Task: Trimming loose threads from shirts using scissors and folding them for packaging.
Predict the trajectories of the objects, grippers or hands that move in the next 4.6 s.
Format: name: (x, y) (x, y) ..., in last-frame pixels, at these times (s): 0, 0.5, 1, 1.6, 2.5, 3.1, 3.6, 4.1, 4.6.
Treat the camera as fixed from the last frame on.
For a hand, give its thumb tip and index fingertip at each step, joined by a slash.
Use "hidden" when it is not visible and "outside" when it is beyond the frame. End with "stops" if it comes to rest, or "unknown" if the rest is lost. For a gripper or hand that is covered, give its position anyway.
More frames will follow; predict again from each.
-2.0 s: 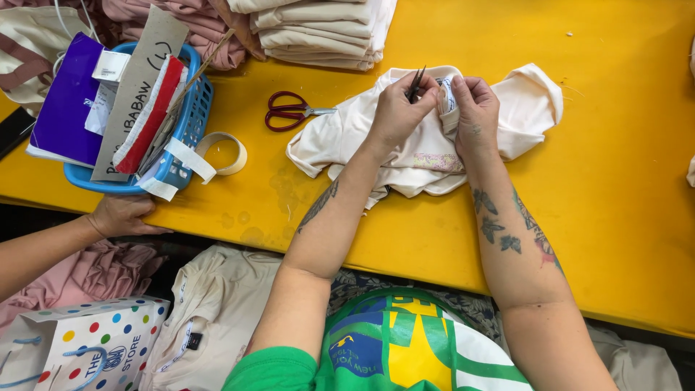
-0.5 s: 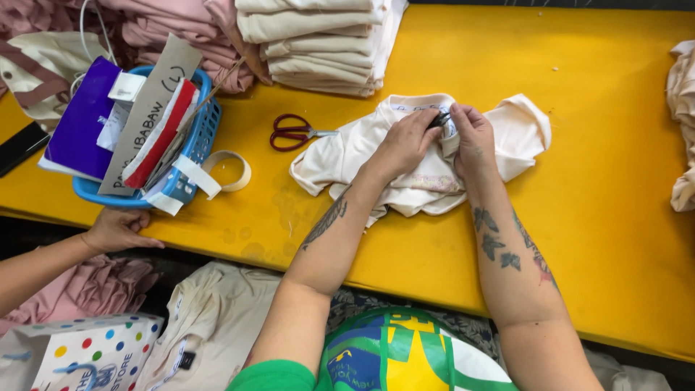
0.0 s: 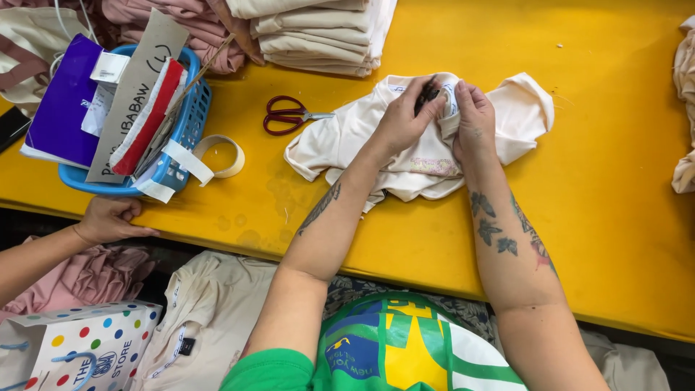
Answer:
small black thread snips: (427, 95) (410, 92) (418, 97) (422, 100) (439, 97) (441, 99) (442, 99) (422, 100) (424, 104)
left hand: (443, 95)/(440, 85) (433, 94)/(427, 94) (435, 98)/(436, 97) (433, 100)/(435, 93) (445, 107)/(443, 89) (446, 108)/(445, 93) (445, 107)/(446, 92) (448, 97)/(439, 96) (440, 110)/(451, 77)
right hand: (459, 80)/(454, 87) (444, 91)/(445, 93) (445, 90)/(444, 92) (443, 91)/(441, 92) (457, 88)/(453, 90) (456, 88)/(450, 91) (456, 88)/(452, 91) (455, 89)/(449, 86) (450, 104)/(442, 100)

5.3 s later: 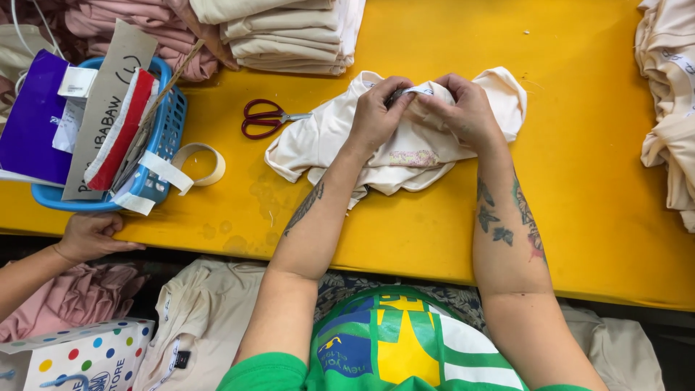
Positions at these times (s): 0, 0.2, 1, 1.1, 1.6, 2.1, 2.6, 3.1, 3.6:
crumpled cream T-shirt: (408, 137) (407, 138) (390, 144) (393, 136) (389, 136) (392, 144) (391, 137) (395, 136) (403, 136)
small black thread snips: (392, 98) (385, 96) (358, 84) (350, 78) (379, 92) (406, 104) (383, 97) (396, 91) (414, 86)
left hand: (411, 95)/(412, 89) (413, 94)/(410, 71) (373, 82)/(368, 72) (367, 77)/(365, 58) (404, 79)/(405, 74) (427, 105)/(426, 84) (394, 96)/(387, 95) (415, 88)/(411, 84) (411, 87)/(423, 57)
right hand: (422, 96)/(432, 88) (429, 88)/(431, 88) (393, 111)/(398, 96) (437, 87)/(454, 59) (421, 106)/(407, 86) (463, 75)/(468, 66) (462, 70)/(465, 57) (431, 74)/(448, 57) (438, 73)/(462, 54)

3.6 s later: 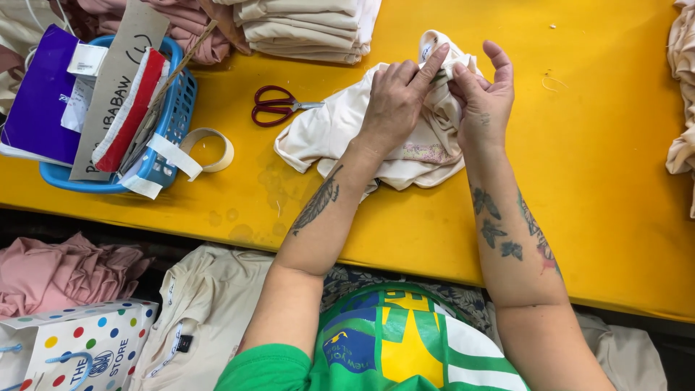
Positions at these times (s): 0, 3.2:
crumpled cream T-shirt: (417, 133) (374, 136)
small black thread snips: (431, 79) (346, 122)
left hand: (428, 81)/(443, 49) (345, 87)/(357, 75)
right hand: (457, 67)/(485, 47) (383, 68)/(379, 69)

